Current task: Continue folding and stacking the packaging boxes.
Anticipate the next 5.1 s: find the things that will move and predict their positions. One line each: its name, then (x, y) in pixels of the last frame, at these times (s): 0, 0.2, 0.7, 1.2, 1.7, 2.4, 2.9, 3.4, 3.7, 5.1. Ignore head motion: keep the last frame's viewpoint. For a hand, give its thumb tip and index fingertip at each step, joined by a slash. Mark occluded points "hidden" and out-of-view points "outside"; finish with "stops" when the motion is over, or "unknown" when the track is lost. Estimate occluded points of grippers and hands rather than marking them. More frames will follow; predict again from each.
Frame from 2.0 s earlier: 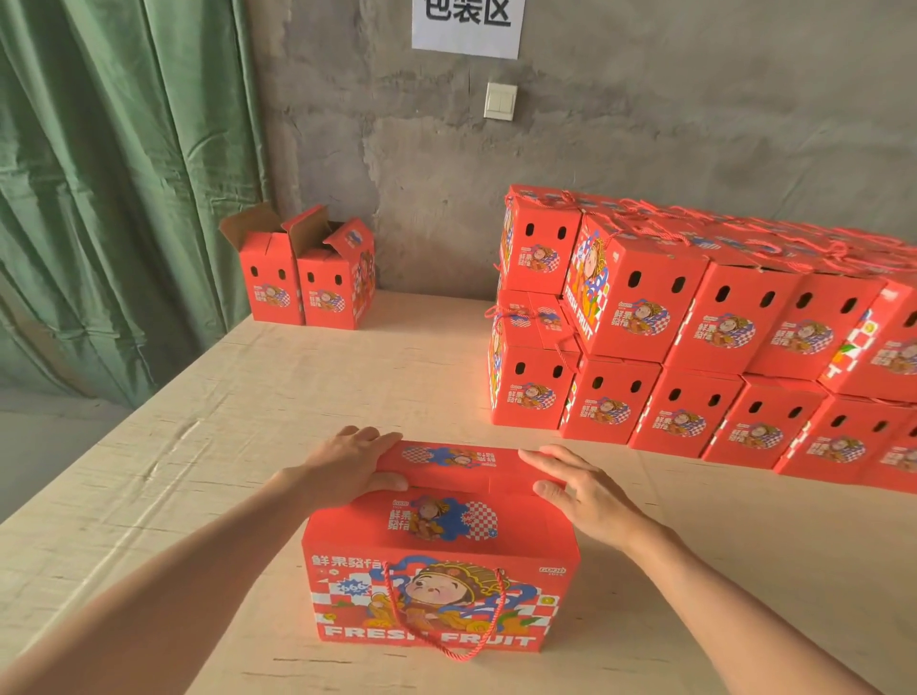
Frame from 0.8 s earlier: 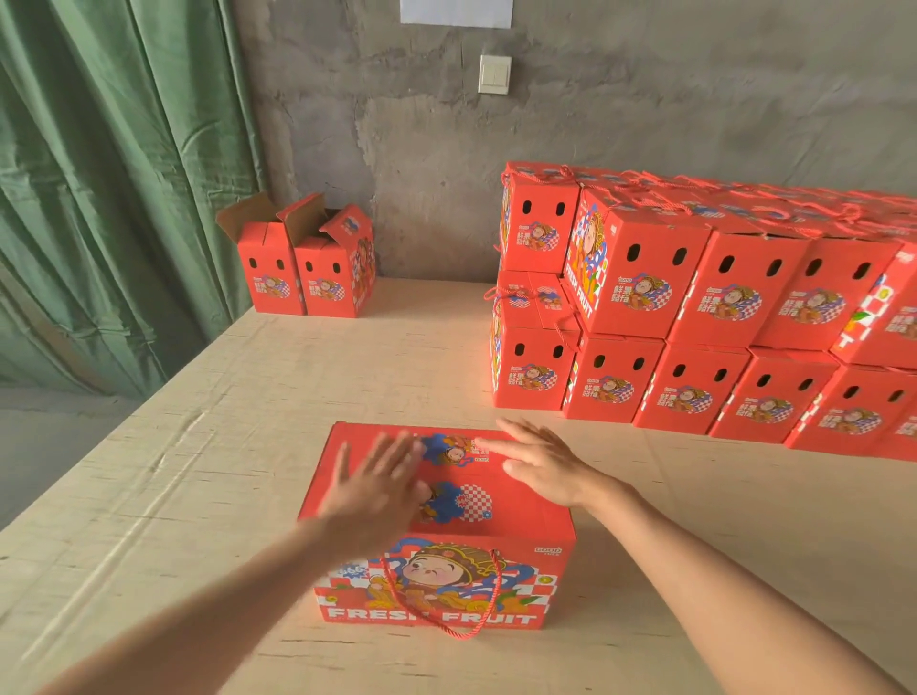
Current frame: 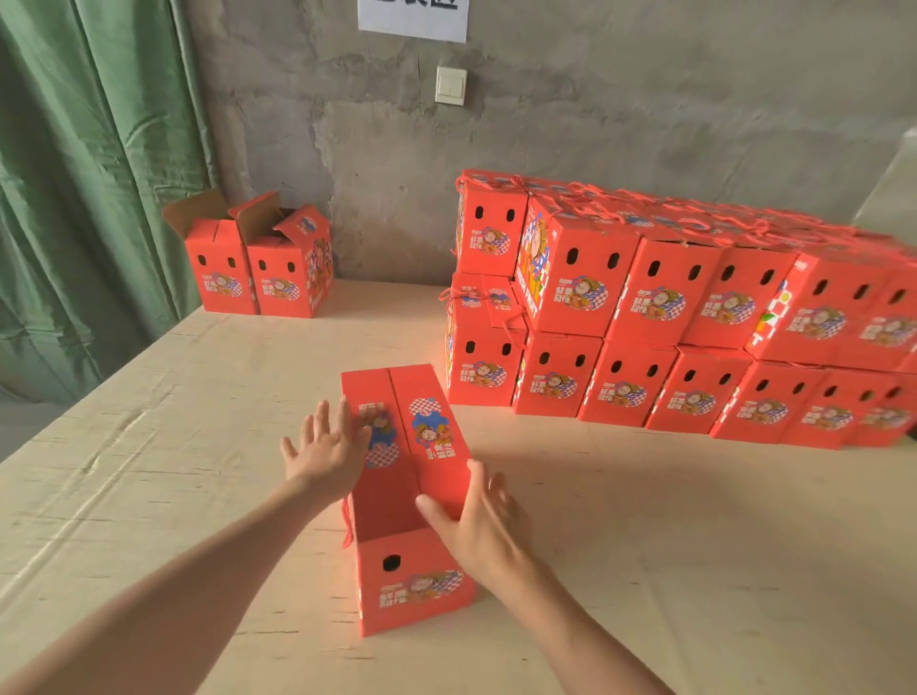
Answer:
red fruit gift box: (408, 494) (413, 495) (417, 494) (418, 499) (426, 428) (418, 477) (428, 450) (474, 291) (501, 260) (508, 264)
left hand: (363, 423)/(345, 395) (338, 467)/(331, 493) (352, 407)/(365, 409) (351, 386)/(353, 397) (365, 388)/(357, 345) (381, 447)/(361, 391) (399, 436)/(401, 397) (454, 307)/(448, 249) (483, 277)/(481, 228) (293, 353)/(317, 345)
right hand: (425, 493)/(473, 456) (467, 471)/(460, 490) (446, 396)/(441, 404) (396, 344)/(391, 348) (398, 214)/(389, 220) (389, 387)/(394, 391) (393, 261)/(385, 273) (450, 129)/(458, 137) (485, 126)/(492, 127) (347, 287)/(343, 283)

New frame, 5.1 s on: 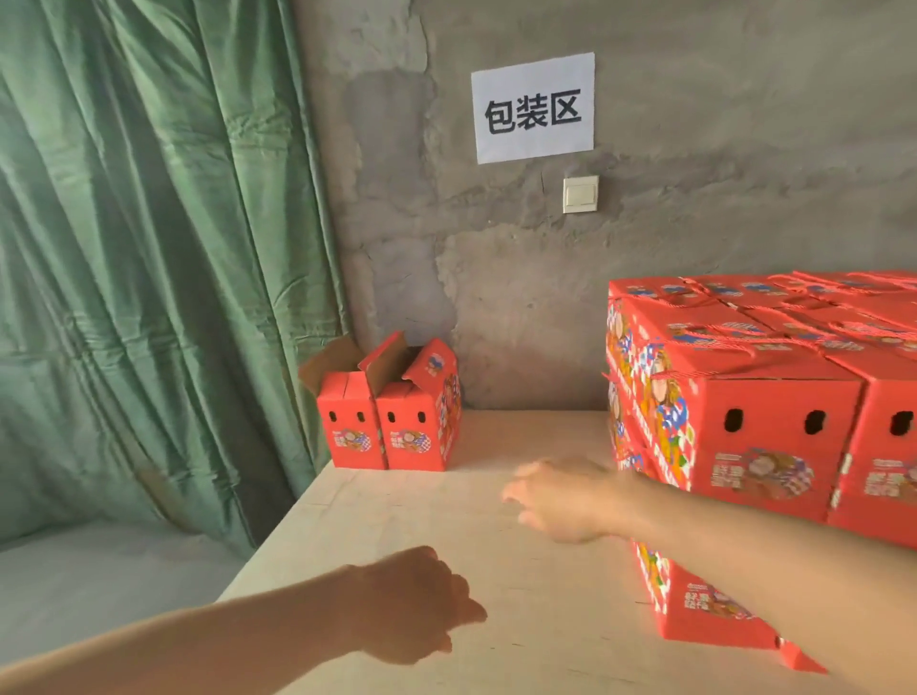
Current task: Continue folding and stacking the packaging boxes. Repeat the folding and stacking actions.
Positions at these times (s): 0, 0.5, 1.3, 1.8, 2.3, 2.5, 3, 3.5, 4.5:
red fruit gift box: (420, 408) (420, 408) (412, 413) (410, 426) (428, 509) (444, 573) outside outside outside
red fruit gift box: (351, 410) (351, 410) (347, 416) (343, 432) (333, 507) (327, 577) outside outside outside
left hand: (450, 634)/(479, 600) (338, 480)/(336, 440) (379, 424)/(364, 418) (376, 451)/(359, 437) (381, 547)/(352, 535) (390, 625)/(352, 614) outside outside outside
right hand: (517, 504)/(507, 489) (388, 495)/(374, 472) (413, 455)/(408, 429) (411, 464)/(412, 444) (441, 582)/(435, 558) (468, 672)/(459, 642) outside outside outside

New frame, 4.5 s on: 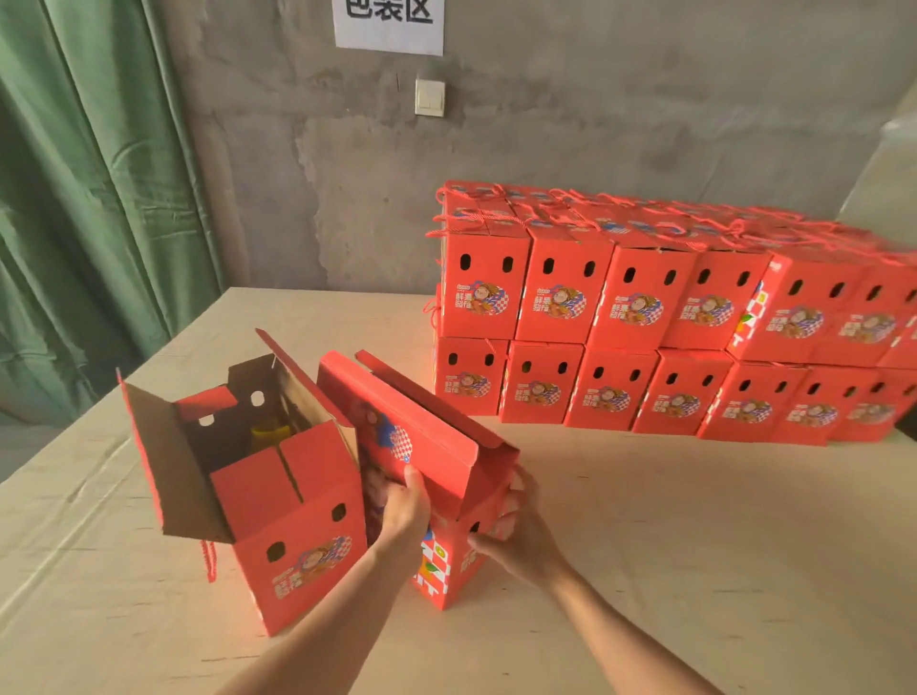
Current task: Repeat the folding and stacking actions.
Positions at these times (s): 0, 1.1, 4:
red fruit gift box: (430, 480) (519, 488) (632, 538)
left hand: (406, 464)/(402, 476) (412, 448)/(436, 460) (463, 486)/(479, 451)
right hand: (464, 539)/(501, 468) (623, 465)/(607, 468) (710, 493)/(689, 494)

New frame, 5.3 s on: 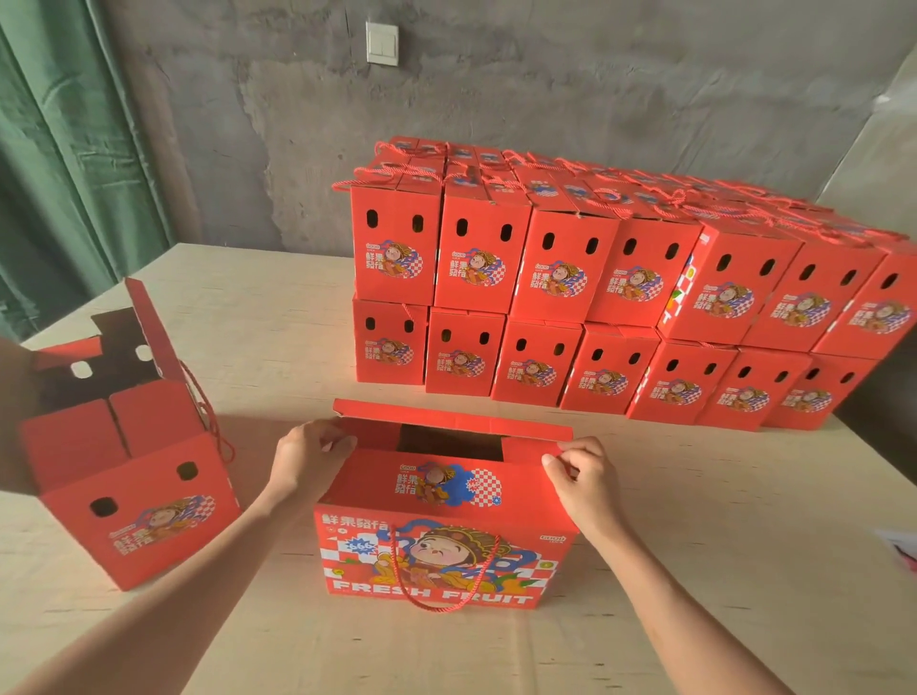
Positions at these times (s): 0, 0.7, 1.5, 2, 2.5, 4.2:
red fruit gift box: (444, 516) (445, 515) (445, 517) (444, 512) (441, 509) (543, 469)
left hand: (346, 435)/(347, 437) (383, 449)/(383, 416) (388, 448)/(360, 416) (406, 450)/(408, 399) (403, 437)/(409, 397) (496, 468)/(455, 396)
right hand: (548, 458)/(554, 474) (540, 462)/(567, 420) (524, 460)/(525, 411) (528, 457)/(516, 422) (519, 457)/(502, 424) (609, 482)/(588, 412)

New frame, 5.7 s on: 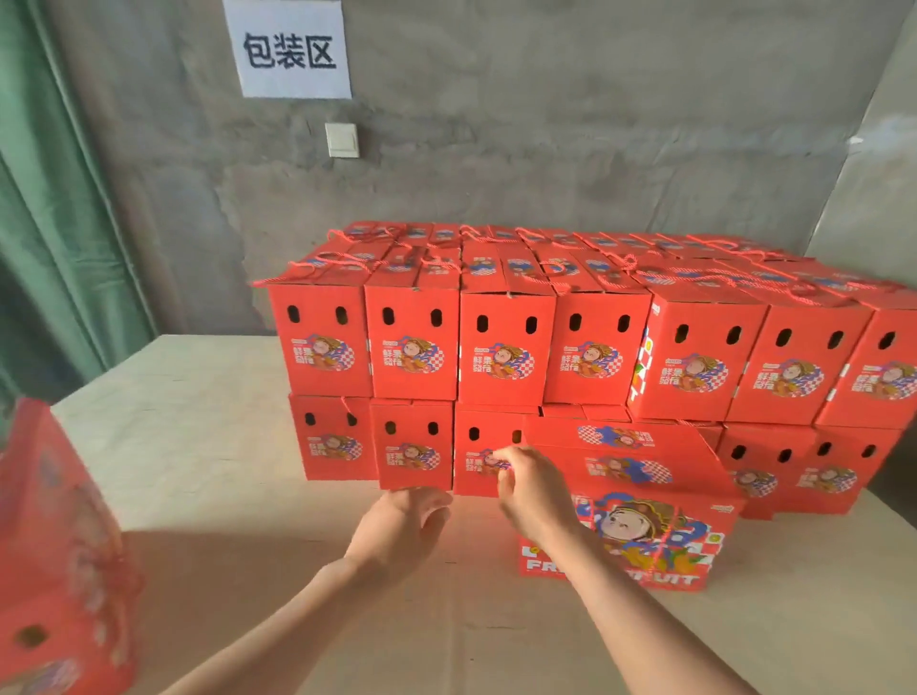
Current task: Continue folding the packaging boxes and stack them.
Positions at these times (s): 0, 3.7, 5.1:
red fruit gift box: (54, 573) (385, 645) (393, 643)
left hand: (442, 503)/(452, 497) (195, 618)/(229, 593) (215, 600)/(224, 600)
right hand: (507, 469)/(493, 451) outside/(435, 672) (480, 599)/(483, 591)

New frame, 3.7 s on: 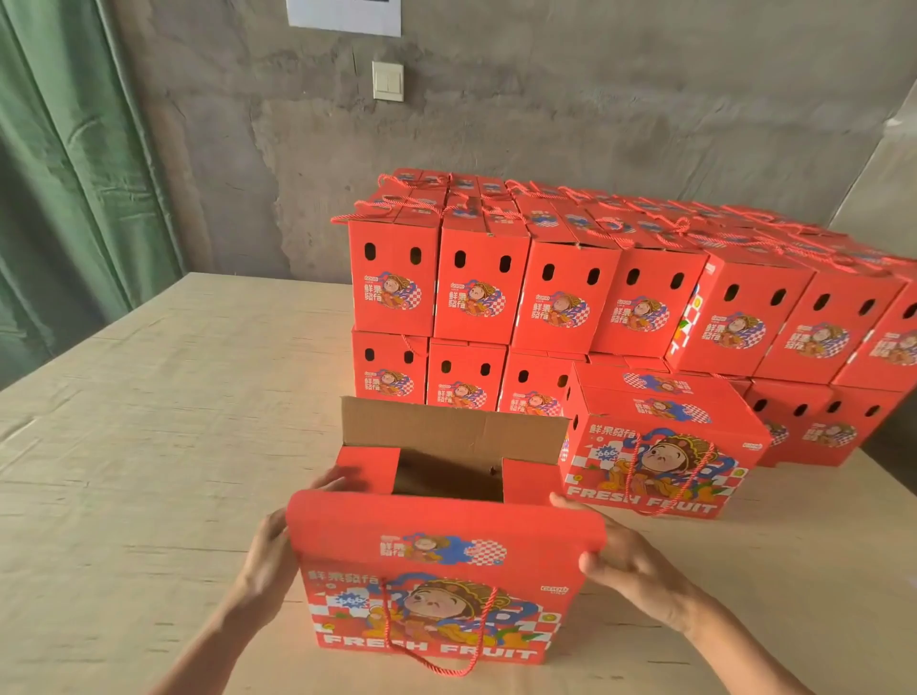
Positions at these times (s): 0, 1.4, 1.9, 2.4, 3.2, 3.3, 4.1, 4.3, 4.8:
left hand: (319, 504)/(344, 486) (337, 490)/(351, 487) (360, 472)/(349, 480) (350, 486)/(347, 407) (416, 505)/(384, 458) (419, 507)/(387, 454) (407, 497)/(418, 438) (420, 490)/(417, 438) (447, 497)/(436, 442)
right hand: (569, 565)/(543, 545) (560, 502)/(563, 495) (553, 500)/(548, 505) (548, 509)/(535, 466) (511, 500)/(497, 460) (511, 502)/(496, 461) (517, 498)/(492, 468) stops

